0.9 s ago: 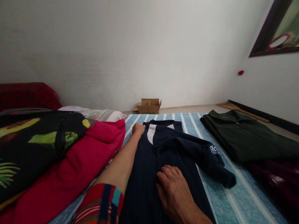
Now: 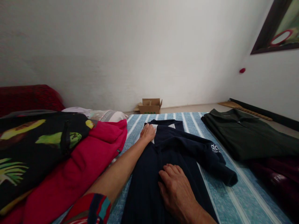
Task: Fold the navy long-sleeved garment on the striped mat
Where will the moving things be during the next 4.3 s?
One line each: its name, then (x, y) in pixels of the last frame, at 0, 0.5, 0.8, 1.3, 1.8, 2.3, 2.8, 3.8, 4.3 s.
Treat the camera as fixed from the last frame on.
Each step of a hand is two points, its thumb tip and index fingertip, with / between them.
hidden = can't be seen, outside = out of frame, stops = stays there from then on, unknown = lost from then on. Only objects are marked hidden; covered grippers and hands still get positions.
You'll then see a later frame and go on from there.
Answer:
navy long-sleeved jacket with white panels: (168, 161) (172, 168) (172, 168) (172, 168) (172, 168) (172, 168) (172, 168) outside outside
left hand: (154, 129)/(153, 128) (156, 131)/(154, 129) (153, 131)/(153, 131) (157, 137)/(153, 133) (158, 137)/(155, 134) (159, 136)/(156, 133) (157, 183)/(152, 168) (145, 197)/(152, 182) (141, 193)/(150, 177)
right hand: (162, 182)/(158, 180) (162, 182)/(158, 181) (162, 182)/(158, 182) (160, 182)/(157, 181) (161, 182)/(159, 181) (162, 183)/(160, 180) (163, 183)/(162, 179) (167, 182)/(163, 176) outside/(155, 211)

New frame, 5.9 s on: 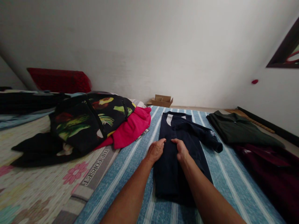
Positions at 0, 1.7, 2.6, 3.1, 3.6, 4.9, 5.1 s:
left hand: (163, 144)/(168, 140) (171, 146)/(167, 139) (173, 146)/(170, 140) (175, 148)/(170, 140) (176, 150)/(170, 140) stops
right hand: (170, 141)/(168, 140) (171, 138)/(164, 140) (169, 141)/(162, 143) (172, 141)/(166, 144) (175, 140)/(170, 142) (174, 151)/(174, 150) (174, 157)/(175, 157)

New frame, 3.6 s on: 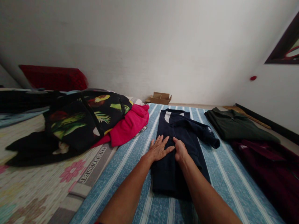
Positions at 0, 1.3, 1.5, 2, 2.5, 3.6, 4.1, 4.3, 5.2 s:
left hand: (173, 147)/(168, 137) (173, 149)/(166, 139) (174, 149)/(166, 138) (174, 150)/(165, 139) (173, 157)/(168, 148) (176, 164)/(170, 154) (175, 160)/(170, 154) (165, 154)/(164, 149) (176, 186)/(183, 174)
right hand: (172, 137)/(168, 139) (172, 148)/(172, 147) (172, 154)/(172, 153) (171, 165)/(177, 154) (176, 177)/(175, 164) (181, 208)/(174, 210) outside/(167, 219) outside/(170, 221) (180, 215)/(169, 202)

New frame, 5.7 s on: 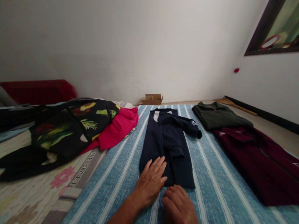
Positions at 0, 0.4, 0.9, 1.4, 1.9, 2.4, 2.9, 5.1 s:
navy long-sleeved jacket with white panels: (167, 140) (167, 140) (167, 140) (165, 142) (165, 142) (165, 142) (164, 142) (163, 146)
left hand: (164, 178)/(168, 164) (163, 178)/(168, 164) (162, 153)/(163, 144) (167, 156)/(163, 146) (166, 155)/(163, 146) unknown
right hand: (171, 203)/(163, 202) (174, 200)/(167, 200) (194, 156)/(191, 153) (199, 134)/(200, 129) (197, 135)/(199, 130) (197, 135)/(197, 131) (197, 134)/(195, 132) unknown

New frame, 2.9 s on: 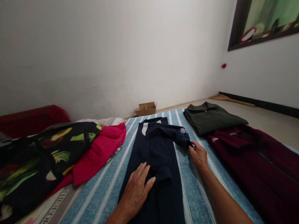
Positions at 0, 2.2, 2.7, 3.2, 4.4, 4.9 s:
left hand: (152, 178)/(151, 166) (137, 142)/(139, 143) (135, 144)/(136, 145) (138, 143)/(138, 143) (136, 142)/(135, 143) (139, 141)/(137, 140)

